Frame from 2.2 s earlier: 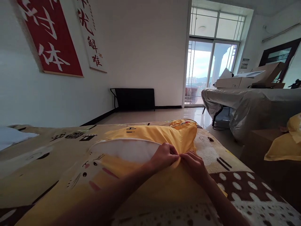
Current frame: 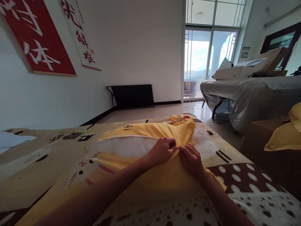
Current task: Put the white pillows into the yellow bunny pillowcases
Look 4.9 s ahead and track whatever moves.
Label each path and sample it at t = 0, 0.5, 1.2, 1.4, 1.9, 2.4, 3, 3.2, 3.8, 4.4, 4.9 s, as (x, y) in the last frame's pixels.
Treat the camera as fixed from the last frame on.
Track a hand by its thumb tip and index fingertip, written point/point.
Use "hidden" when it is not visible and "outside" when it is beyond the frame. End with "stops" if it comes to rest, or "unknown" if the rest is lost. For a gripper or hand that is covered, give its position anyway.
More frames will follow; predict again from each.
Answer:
pillow in yellow bunny pillowcase: (141, 157) (143, 157) (131, 162) (126, 165) (114, 174) (106, 180) (112, 176) (108, 179) (114, 177) (111, 182) (114, 179)
left hand: (176, 148)/(174, 152) (165, 142)/(163, 146) (153, 146)/(152, 151) (140, 151)/(140, 157) (122, 175)/(117, 186) (114, 198)/(110, 204) outside outside outside outside (81, 224)/(86, 222)
right hand: (181, 151)/(176, 150) (185, 149)/(181, 153) (174, 152)/(167, 154) (176, 161)/(168, 161) (169, 185)/(161, 185) (124, 215)/(118, 220) (132, 225)/outside outside outside outside/(119, 220) (131, 217)/(129, 217)

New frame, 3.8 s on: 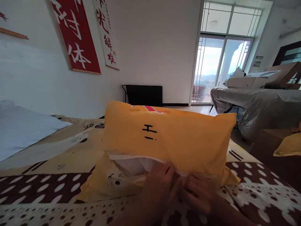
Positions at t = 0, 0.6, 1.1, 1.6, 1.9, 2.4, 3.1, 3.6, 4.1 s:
left hand: (178, 179)/(176, 179) (176, 178)/(177, 182) (154, 171)/(155, 171) (144, 173)/(145, 181) (128, 162)/(127, 169) (116, 167)/(116, 175) (111, 162)/(110, 167) (109, 159)/(110, 161) (102, 160)/(99, 168)
right hand: (184, 191)/(181, 193) (187, 181)/(178, 171) (183, 172)/(179, 173) (153, 171)/(148, 165) (157, 163)/(151, 163) (132, 166)/(135, 166) (119, 163)/(125, 167) (119, 165)/(122, 167) (119, 166)/(122, 169)

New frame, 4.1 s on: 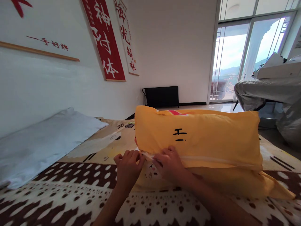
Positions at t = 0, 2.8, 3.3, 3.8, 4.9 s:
pillow in yellow bunny pillowcase: (196, 151) (187, 154) (180, 139) (193, 159) hidden
left hand: (140, 155)/(138, 161) (140, 138)/(134, 132) unknown

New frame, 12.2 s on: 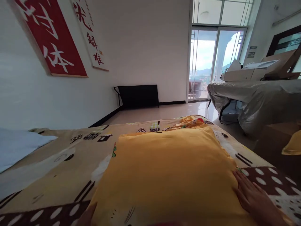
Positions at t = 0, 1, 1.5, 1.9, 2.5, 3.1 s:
pillow in yellow bunny pillowcase: (168, 176) (168, 158) (170, 167) (167, 170) (171, 162) (170, 176)
right hand: (235, 193)/(229, 174) (167, 141)/(167, 144) (193, 136)/(191, 138) (204, 135)/(205, 134) (180, 143)/(179, 138) (215, 148)/(217, 143)

